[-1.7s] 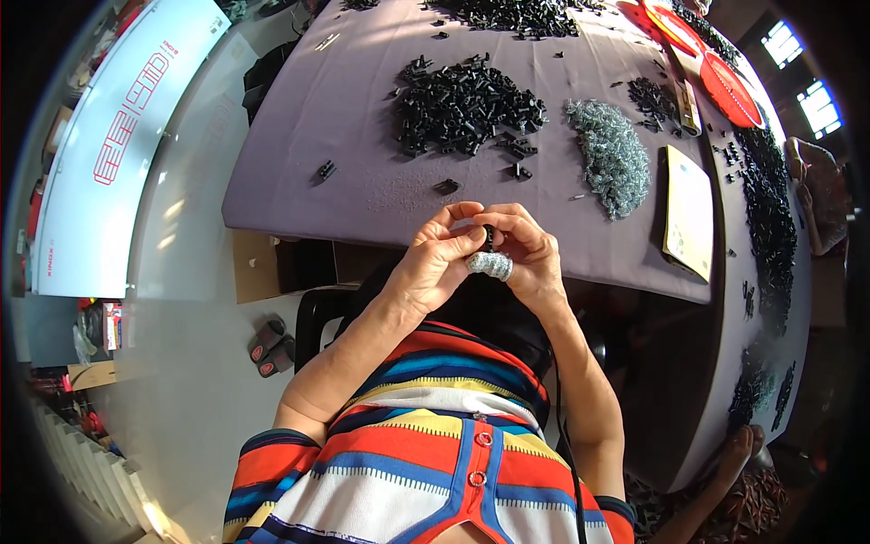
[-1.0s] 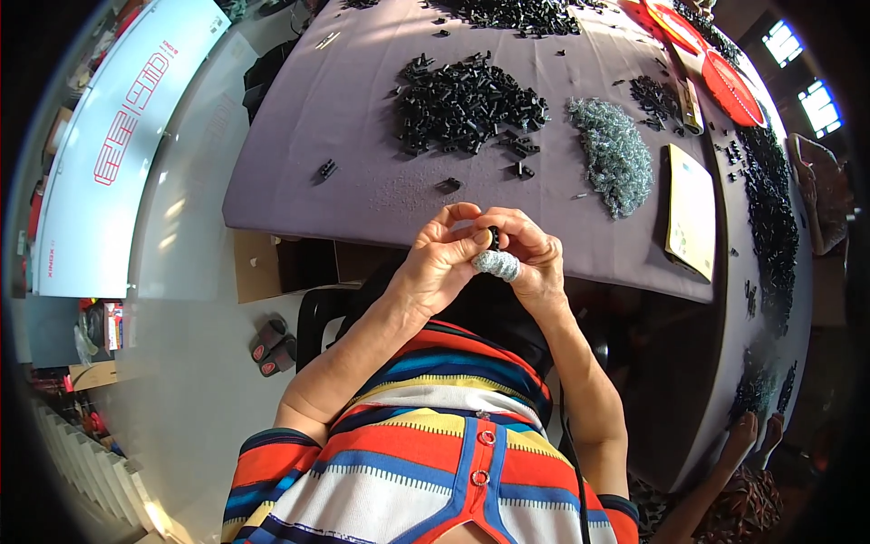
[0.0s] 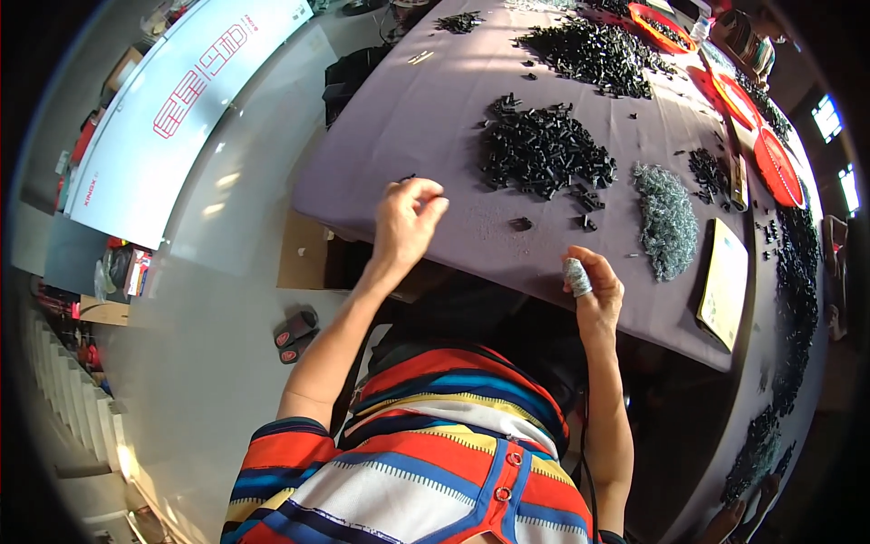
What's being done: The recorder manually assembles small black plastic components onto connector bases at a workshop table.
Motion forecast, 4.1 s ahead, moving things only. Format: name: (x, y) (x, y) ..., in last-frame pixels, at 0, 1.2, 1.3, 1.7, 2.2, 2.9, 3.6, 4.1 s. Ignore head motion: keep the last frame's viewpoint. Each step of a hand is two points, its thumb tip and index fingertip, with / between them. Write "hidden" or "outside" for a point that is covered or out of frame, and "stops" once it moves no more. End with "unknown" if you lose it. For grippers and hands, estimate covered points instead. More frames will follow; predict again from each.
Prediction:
black connector base: (521, 224) (521, 224) (521, 224) (521, 224) (534, 237) (553, 254) (550, 257) (550, 265)
left hand: (446, 204)/(439, 195) (380, 139)/(376, 126) (402, 145)/(395, 136) (418, 174)/(419, 159) (526, 227)/(530, 221) (543, 244)/(551, 235) (542, 252)/(547, 243) (541, 255)/(548, 251)
right hand: (569, 267)/(569, 249) (636, 262)/(635, 253) (635, 263)/(635, 254) (630, 264)/(632, 255) (631, 272)/(632, 257) (564, 280)/(568, 260) (554, 280)/(560, 262) (559, 278)/(569, 265)

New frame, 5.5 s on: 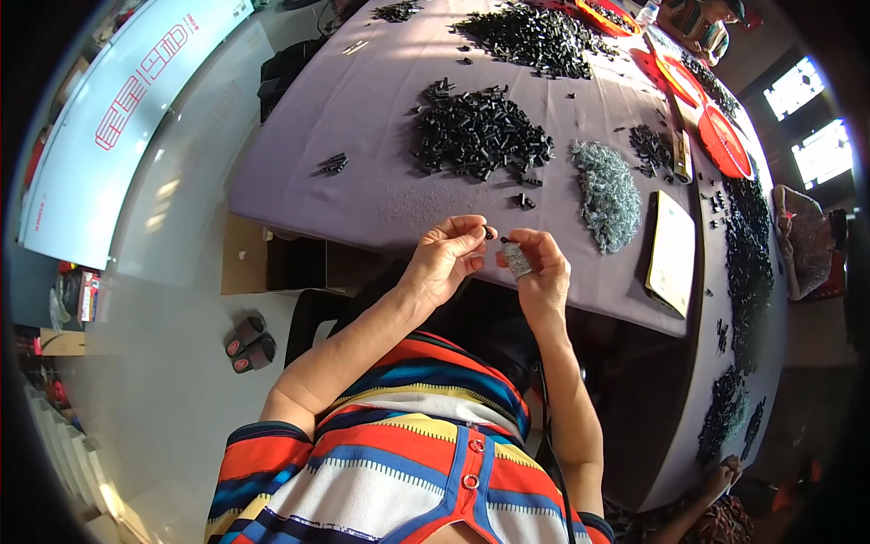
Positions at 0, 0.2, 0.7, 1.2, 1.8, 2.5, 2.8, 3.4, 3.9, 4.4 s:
black connector base: (489, 233) (493, 238) (491, 240) (492, 242) (492, 245) (491, 255) (495, 266) stops
left hand: (476, 229)/(480, 221) (480, 234)/(484, 223) (483, 238)/(487, 225) (483, 240)/(487, 228) (487, 242)/(491, 233) (486, 247)/(483, 225) (492, 257)/(492, 229) (495, 261)/(500, 235) (495, 264)/(501, 237) (489, 265)/(496, 239)
right hand: (514, 254)/(511, 237) (504, 259)/(508, 248) (497, 262)/(504, 252) (500, 261)/(503, 255) (506, 275)/(502, 255) (500, 271)/(510, 243) (483, 283)/(495, 247) (484, 288)/(498, 254) stops

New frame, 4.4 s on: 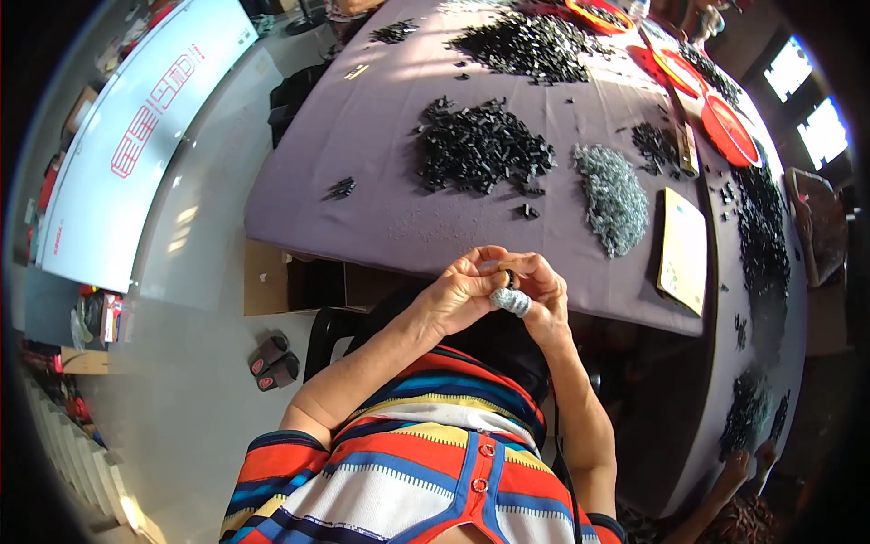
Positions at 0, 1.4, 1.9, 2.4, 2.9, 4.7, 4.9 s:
left hand: (497, 276)/(503, 250) (362, 171)/(349, 173) (365, 166)/(357, 165) (267, 184)/(274, 193) (285, 238)/(283, 244) (482, 230)/(482, 225) (482, 232)/(483, 227)
right hand: (496, 296)/(504, 267) (512, 280)/(508, 262) (511, 276)/(510, 261) (518, 273)/(512, 258) (526, 276)/(518, 261) (558, 229)/(550, 206) (545, 224)/(540, 205)

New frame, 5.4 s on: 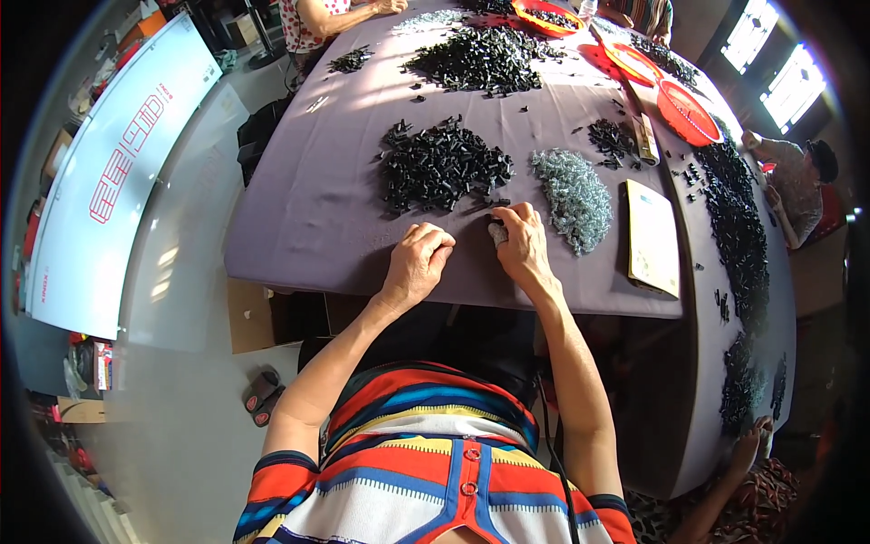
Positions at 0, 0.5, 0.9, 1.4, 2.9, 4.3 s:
left hand: (447, 249)/(447, 244) (446, 247)/(447, 242) (462, 249)/(474, 227) (473, 247)/(473, 235) (471, 249)/(470, 235) (474, 257)/(483, 236)
right hand: (499, 229)/(496, 212) (482, 223)/(490, 217) (473, 245)/(481, 240) (559, 233)/(554, 219) (496, 258)/(489, 243) (488, 259)/(488, 250)

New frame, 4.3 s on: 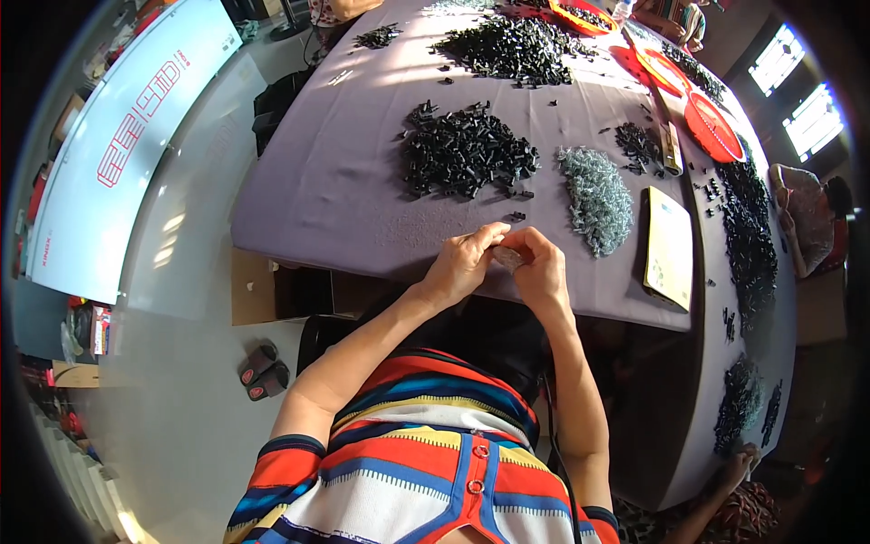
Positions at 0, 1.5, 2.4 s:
small black plastic component: hidden (455, 217) (484, 237)
left hand: (492, 247)/(504, 228) (458, 225)/(458, 215) (479, 239)/(484, 232)
right hand: (507, 252)/(507, 242) (503, 202)/(498, 183) (497, 255)/(496, 244)

